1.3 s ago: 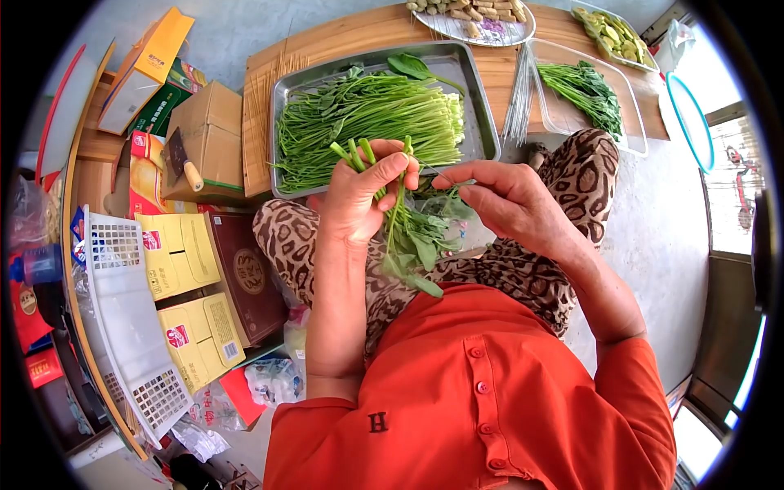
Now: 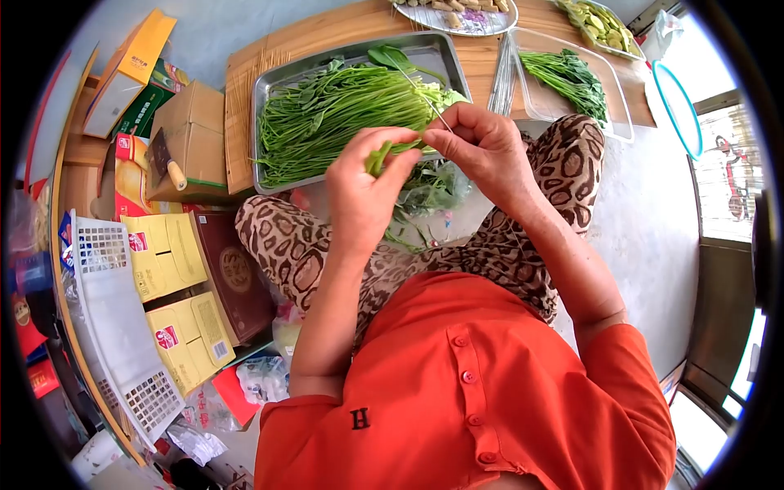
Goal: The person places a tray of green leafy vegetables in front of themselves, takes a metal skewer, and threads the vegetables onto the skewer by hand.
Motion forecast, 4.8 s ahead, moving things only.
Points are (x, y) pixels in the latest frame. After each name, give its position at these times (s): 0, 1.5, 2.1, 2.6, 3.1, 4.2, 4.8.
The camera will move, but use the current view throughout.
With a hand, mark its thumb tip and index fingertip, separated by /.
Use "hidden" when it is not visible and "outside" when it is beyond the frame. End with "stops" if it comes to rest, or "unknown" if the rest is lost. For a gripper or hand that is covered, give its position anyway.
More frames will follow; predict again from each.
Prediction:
thin metal skewer: (458, 141) (470, 184) (464, 178) (467, 178) (490, 215) (488, 220) (489, 225)
bunch of leafy green stems: (404, 171) (390, 179) (404, 161) (407, 185) (387, 194) (390, 196) (391, 199)
left hand: (415, 152)/(411, 136) (395, 144)/(398, 135) (410, 158)/(414, 149) (413, 161)/(413, 152) (371, 136)/(380, 128) (374, 140)/(384, 133) (381, 150)/(385, 140)
right hand: (428, 135)/(436, 139) (440, 162)/(428, 166) (414, 142)/(415, 143) (422, 147)/(430, 151) (462, 185)/(445, 182) (454, 188)/(439, 188) (458, 194)/(442, 195)

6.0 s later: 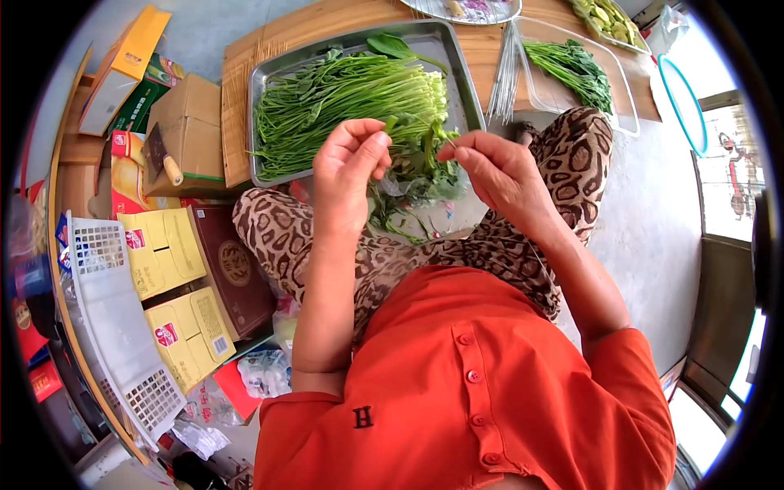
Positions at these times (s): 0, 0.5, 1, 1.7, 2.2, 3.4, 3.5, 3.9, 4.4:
thin metal skewer: (492, 194) (489, 213) (490, 213) (492, 215) (502, 217) (533, 181) (534, 179) (529, 181) (527, 186)
bunch of leafy green stems: (421, 162) (409, 184) (409, 181) (411, 183) (422, 184) (467, 144) (469, 141) (462, 143) (454, 154)
bunch of leafy green stems: hidden hidden hidden hidden hidden (338, 57) (338, 57) (334, 61) (315, 71)
left hand: (385, 135)/(385, 129) (374, 129)/(378, 121) (375, 132)/(378, 121) (382, 141)/(386, 129) (419, 141)/(419, 128) (361, 60)/(366, 48) (359, 65)/(365, 54) (351, 58)/(346, 51) (336, 53)/(331, 51)
right hand: (459, 155)/(450, 161) (451, 180)/(439, 187) (453, 180)/(442, 187) (452, 181)/(442, 187) (463, 163)/(446, 183) (500, 145)/(491, 159) (502, 145)/(492, 158) (493, 147)/(485, 159) (490, 150)/(481, 163)

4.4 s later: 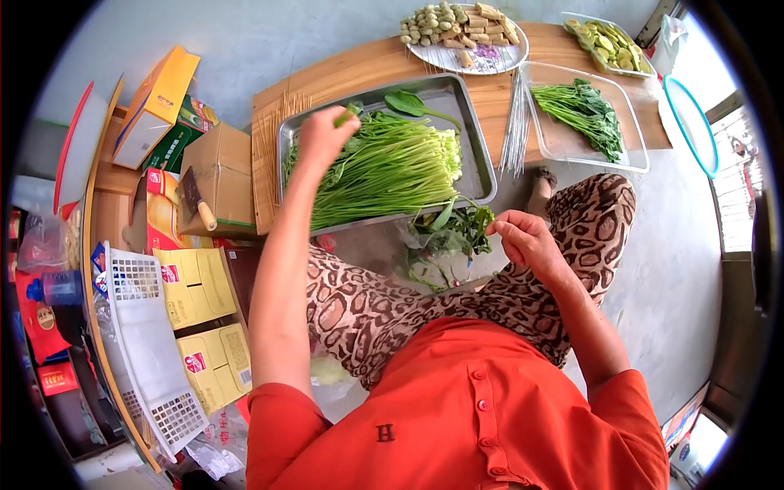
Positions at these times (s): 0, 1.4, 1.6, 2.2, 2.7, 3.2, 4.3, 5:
thin metal skewer: (534, 257) (484, 283) (485, 284) (488, 287) (490, 289) (490, 290) (484, 254) (493, 278)
bunch of leafy green stems: (466, 228) (418, 244) (421, 244) (423, 247) (424, 249) (424, 251) (437, 207) (436, 241)
bunch of leafy green stems: (337, 137) (376, 234) (377, 235) (378, 237) (379, 240) (381, 242) (425, 237) (396, 248)
left hand: (355, 121)/(350, 118) (363, 193)/(374, 180) (366, 195)/(377, 185) unknown
right hand: (499, 223)/(491, 235) (451, 244)/(443, 257) (451, 246)/(444, 258) unknown

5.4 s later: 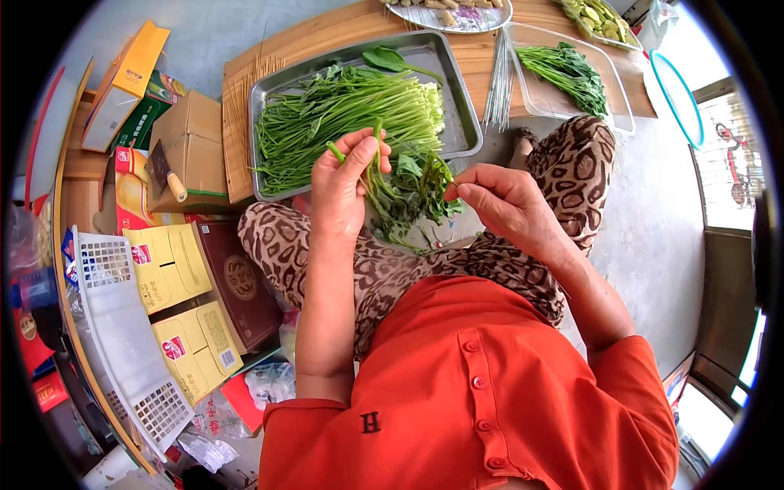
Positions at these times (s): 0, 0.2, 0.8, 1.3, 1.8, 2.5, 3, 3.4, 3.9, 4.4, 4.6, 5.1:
thin metal skewer: (495, 220) (495, 222) (493, 222) (491, 224) (482, 207) (479, 194) (491, 219) (485, 221) (484, 223) (484, 221) (485, 216) (495, 223)
bunch of leafy green stems: (431, 183) (431, 183) (428, 183) (425, 186) (425, 179) (429, 149) (423, 179) (420, 190) (419, 191) (418, 188) (418, 183) (427, 186)
bunch of leafy green stems: (380, 190) (379, 191) (377, 192) (373, 194) (396, 188) (416, 177) (371, 201) (373, 191) (376, 193) (378, 196) (390, 193) hidden
left hand: (372, 138)/(378, 133) (370, 140)/(378, 133) (370, 142)/(379, 136) (370, 147)/(377, 141) (410, 164)/(400, 143) (423, 172)/(422, 157) (372, 147)/(371, 138) (375, 143)/(367, 134) unknown
right hand: (463, 190)/(455, 201) (462, 191)/(455, 201) (462, 192)/(454, 202) (459, 192)/(453, 206) (444, 173)/(439, 184) (437, 156)/(441, 164) (455, 183)/(444, 197) (452, 194)/(441, 208) (450, 196)/(440, 209) (450, 192)/(438, 205) (451, 186)/(439, 200) (465, 184)/(452, 203)

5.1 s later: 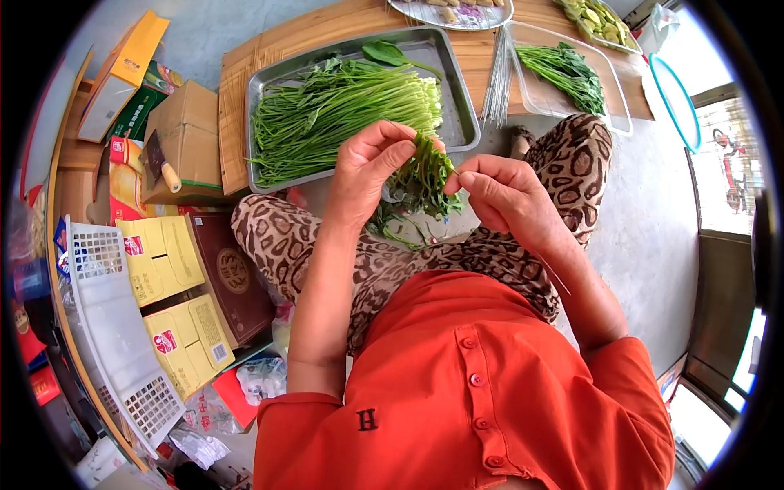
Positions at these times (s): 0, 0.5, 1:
thin metal skewer: (495, 213) (496, 206) (529, 195)
bunch of leafy green stems: (428, 175) (431, 189) (478, 158)
left hand: (410, 144)/(418, 134) (431, 163)/(438, 155) (376, 73)/(378, 68)
right hand: (466, 173)/(452, 192) (466, 169)/(459, 191) (502, 158)/(493, 175)

